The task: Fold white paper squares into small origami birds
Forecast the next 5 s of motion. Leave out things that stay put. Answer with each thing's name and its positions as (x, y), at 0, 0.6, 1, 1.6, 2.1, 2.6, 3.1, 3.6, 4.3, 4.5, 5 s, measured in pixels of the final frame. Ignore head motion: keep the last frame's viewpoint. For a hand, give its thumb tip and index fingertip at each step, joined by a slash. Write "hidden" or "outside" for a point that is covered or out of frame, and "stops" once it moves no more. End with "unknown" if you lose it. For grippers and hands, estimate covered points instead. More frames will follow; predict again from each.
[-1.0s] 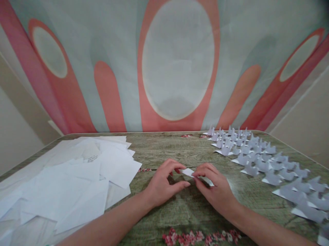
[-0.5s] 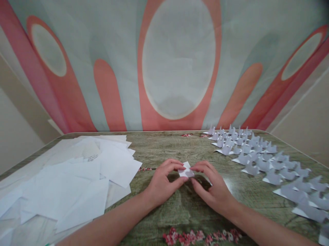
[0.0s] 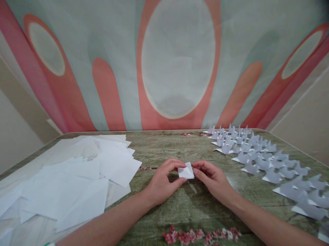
partly folded white origami paper: (187, 172) (187, 172) (187, 174) (187, 175) (185, 174) (185, 176) (185, 177) (183, 177) stops
right hand: (194, 171)/(192, 168) (194, 169)/(192, 171) (194, 170)/(192, 173) (193, 174)/(192, 168) (193, 176)/(190, 172) (193, 179)/(190, 173) (192, 180)/(191, 176) (193, 176)/(188, 176) (191, 174)/(186, 174) (190, 174)/(185, 175) (187, 175)/(183, 175)

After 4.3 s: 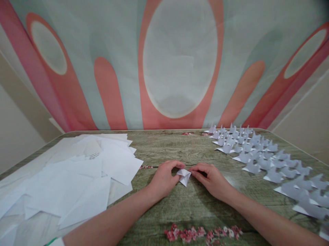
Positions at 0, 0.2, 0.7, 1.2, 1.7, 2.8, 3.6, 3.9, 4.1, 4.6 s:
right hand: (192, 172)/(187, 173) (191, 173)/(186, 174) (189, 174)/(184, 173) (186, 175)/(184, 173) (188, 179)/(183, 175) (185, 178)/(184, 172) stops

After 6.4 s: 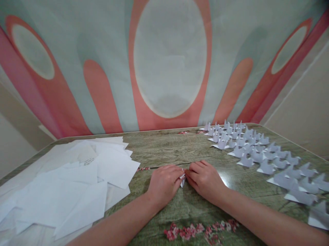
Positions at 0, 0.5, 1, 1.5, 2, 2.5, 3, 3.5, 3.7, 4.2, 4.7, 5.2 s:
left hand: (183, 178)/(188, 175) (182, 179)/(187, 174) (182, 182)/(187, 175) (180, 186)/(188, 176) (176, 182)/(184, 179) (177, 180)/(184, 179) (179, 176)/(186, 174) (179, 176)/(185, 174) (178, 174)/(185, 172) (177, 176)/(185, 172) (176, 183)/(184, 175) (178, 186)/(183, 179)
right hand: (187, 174)/(188, 177) (188, 175)/(188, 177) (190, 178)/(188, 177) (191, 180)/(188, 178) (189, 183)/(185, 182) (186, 194)/(177, 193) (192, 173)/(186, 174) (188, 178)/(183, 174) (190, 178)/(183, 176) (189, 182)/(183, 174) stops

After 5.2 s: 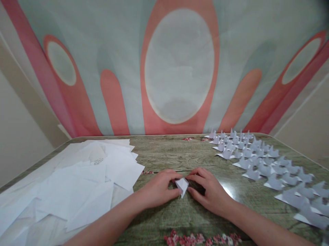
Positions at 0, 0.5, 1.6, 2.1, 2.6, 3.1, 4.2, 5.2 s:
partly folded white origami paper: (182, 185) (183, 177) (187, 177) stops
left hand: (181, 192)/(186, 186) (182, 176)/(186, 169) (182, 177)/(184, 172) (185, 175)/(184, 171) (186, 176)/(185, 171) (185, 176)/(187, 172) (185, 174)/(188, 170) (184, 172)/(188, 173)
right hand: (192, 190)/(186, 181) (190, 175)/(183, 174) (188, 173)/(183, 172) (187, 172)/(182, 172) (188, 172)/(182, 173) (188, 173)/(187, 172) (187, 174)/(185, 174) (189, 174)/(185, 175)

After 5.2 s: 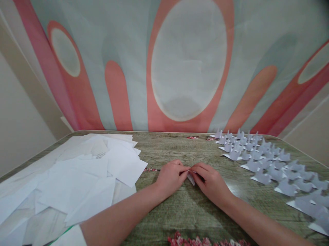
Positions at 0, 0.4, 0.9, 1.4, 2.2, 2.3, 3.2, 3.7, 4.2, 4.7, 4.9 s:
left hand: (188, 171)/(192, 172) (188, 173)/(190, 174) (187, 175)/(183, 176) (184, 175)/(181, 177) (186, 181)/(190, 177) (186, 183)/(191, 178) (183, 177)/(184, 176) (185, 180)/(188, 178) (187, 193)/(192, 186) (175, 191)/(190, 175) (176, 192)/(194, 167)
right hand: (194, 173)/(189, 174) (192, 176)/(190, 175) (195, 176)/(190, 175) (194, 177)/(191, 177) (196, 179)/(191, 178) (196, 179)/(192, 179) (198, 179)/(189, 178) (196, 181)/(190, 180) (200, 181)/(189, 178) (201, 181)/(189, 176) (196, 184)/(187, 177)

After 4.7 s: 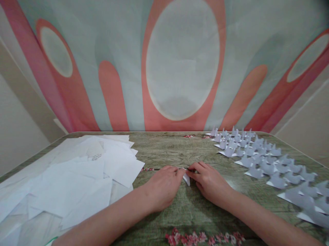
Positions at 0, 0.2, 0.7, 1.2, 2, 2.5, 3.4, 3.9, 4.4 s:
left hand: (172, 189)/(187, 173) (174, 191)/(190, 165) (176, 191)/(190, 170) (181, 187)/(187, 177) (181, 185)/(187, 176) (179, 191)/(189, 181) (186, 179)/(186, 168) stops
right hand: (198, 179)/(186, 174) (193, 182)/(185, 176) (195, 194)/(186, 185) (201, 176)/(190, 174) (199, 179)/(181, 170) (194, 179)/(181, 171) (189, 169)/(185, 171) (189, 168)/(187, 164) (189, 168)/(188, 170)

